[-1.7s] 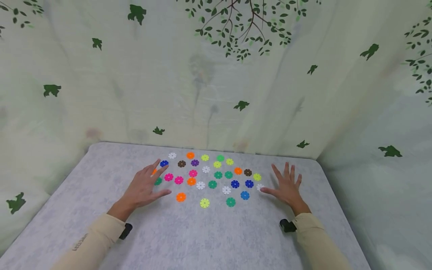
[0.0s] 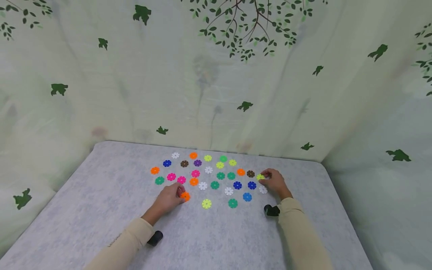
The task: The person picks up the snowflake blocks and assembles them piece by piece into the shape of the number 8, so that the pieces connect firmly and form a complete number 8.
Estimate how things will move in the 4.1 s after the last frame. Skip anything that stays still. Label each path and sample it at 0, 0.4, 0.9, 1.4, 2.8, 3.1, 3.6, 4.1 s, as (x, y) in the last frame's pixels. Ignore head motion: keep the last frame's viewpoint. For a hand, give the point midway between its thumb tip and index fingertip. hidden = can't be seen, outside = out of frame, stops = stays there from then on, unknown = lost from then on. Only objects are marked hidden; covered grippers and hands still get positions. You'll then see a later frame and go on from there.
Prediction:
orange snowflake block: (185, 197) (186, 190) (187, 185) (190, 182) (193, 181) (193, 181) (193, 182) (193, 187)
yellow snowflake block: (261, 177) (260, 177) (261, 177) (253, 174) (200, 173) (199, 174) (197, 176) (197, 181)
left hand: (178, 197) (180, 191) (181, 184) (183, 180) (186, 177) (185, 177) (186, 178) (187, 182)
right hand: (255, 177) (255, 178) (255, 177) (248, 172) (196, 172) (194, 173) (194, 174) (193, 179)

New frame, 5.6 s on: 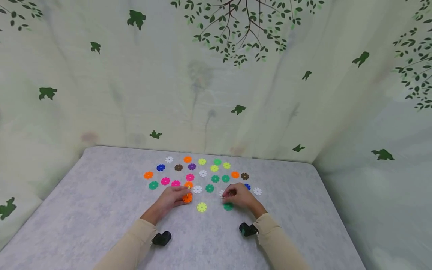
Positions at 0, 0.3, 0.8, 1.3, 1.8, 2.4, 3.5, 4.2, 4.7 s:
green snowflake block: (228, 206) (227, 206) (225, 202) (201, 181) (193, 180) (191, 181) (192, 182) (191, 185) (192, 185)
right hand: (216, 200) (219, 206) (218, 201) (195, 179) (186, 177) (185, 179) (187, 179) (223, 186) (239, 199)

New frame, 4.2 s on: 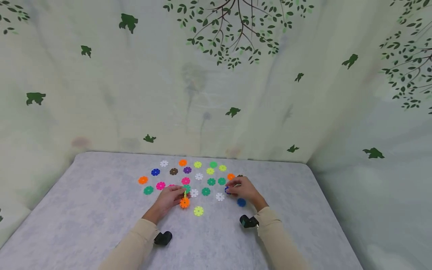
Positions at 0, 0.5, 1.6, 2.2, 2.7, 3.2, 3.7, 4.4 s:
light blue snowflake block: (242, 202) (241, 202) (199, 184) (191, 184) (189, 186) stops
right hand: (219, 189) (235, 202) (193, 184) (187, 183) (185, 185) stops

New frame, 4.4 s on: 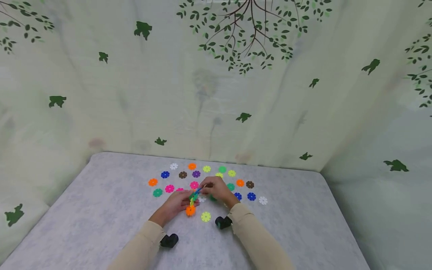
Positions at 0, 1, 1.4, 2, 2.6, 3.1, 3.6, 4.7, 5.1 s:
orange snowflake block: (190, 211) (184, 212) (189, 214) (192, 213) (197, 212) (196, 213) (196, 213) (198, 213) (202, 220)
yellow snowflake block: (192, 203) (186, 206) (189, 206) (190, 205) (194, 205) (194, 206) (193, 206) (196, 206) (198, 214)
green snowflake block: (194, 197) (187, 198) (190, 200) (190, 198) (192, 200) (192, 200) (192, 201) (194, 202) (195, 208)
dark blue snowflake block: (238, 197) (238, 196) (238, 196) (238, 195) (236, 192) (202, 185) (196, 187) (198, 188) (198, 193)
right hand: (193, 189) (229, 196) (230, 196) (230, 195) (228, 192) (197, 181) (191, 183) (193, 186) (200, 188)

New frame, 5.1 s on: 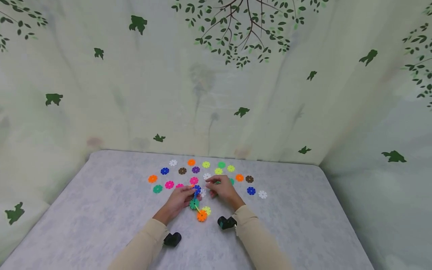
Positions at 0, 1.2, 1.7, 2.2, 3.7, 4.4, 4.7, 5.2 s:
dark blue snowflake block: (197, 189) (197, 188) (196, 191) (195, 196) stops
green snowflake block: hidden (204, 183) (200, 185) (199, 189) (195, 189) stops
white snowflake block: hidden hidden hidden hidden (210, 185) (200, 182) stops

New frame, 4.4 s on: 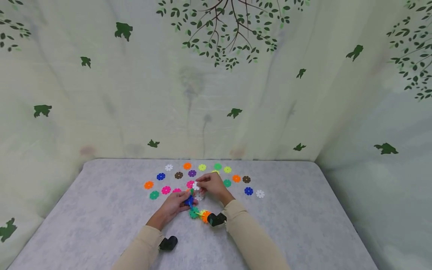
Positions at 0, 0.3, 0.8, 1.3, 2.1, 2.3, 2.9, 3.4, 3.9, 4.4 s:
orange snowflake block: (206, 217) (206, 218) (205, 218) (206, 218) (206, 223) (206, 224) (205, 225) stops
yellow snowflake block: (200, 214) (200, 215) (199, 215) (200, 216) (199, 221) (199, 221) (198, 222) stops
green snowflake block: (194, 213) (194, 213) (193, 214) (194, 214) (193, 219) (193, 220) stops
light blue snowflake block: (191, 206) (191, 207) (190, 207) (191, 208) (189, 213) stops
dark blue snowflake block: (189, 200) (189, 201) (188, 201) (189, 202) (186, 207) stops
green snowflake block: (192, 192) (192, 192) (191, 194) (191, 195) (188, 200) stops
white snowflake block: (196, 185) (195, 186) (193, 187) (193, 189) (192, 193) (192, 193) stops
yellow snowflake block: (204, 212) (204, 212) (204, 212) (204, 212) (204, 212) (204, 212) (205, 196) (200, 189) (198, 190) (197, 192)
right hand: (190, 182) (189, 182) (187, 183) (187, 186) (197, 202) (197, 211) (200, 194) (195, 188) (194, 189) (193, 191)

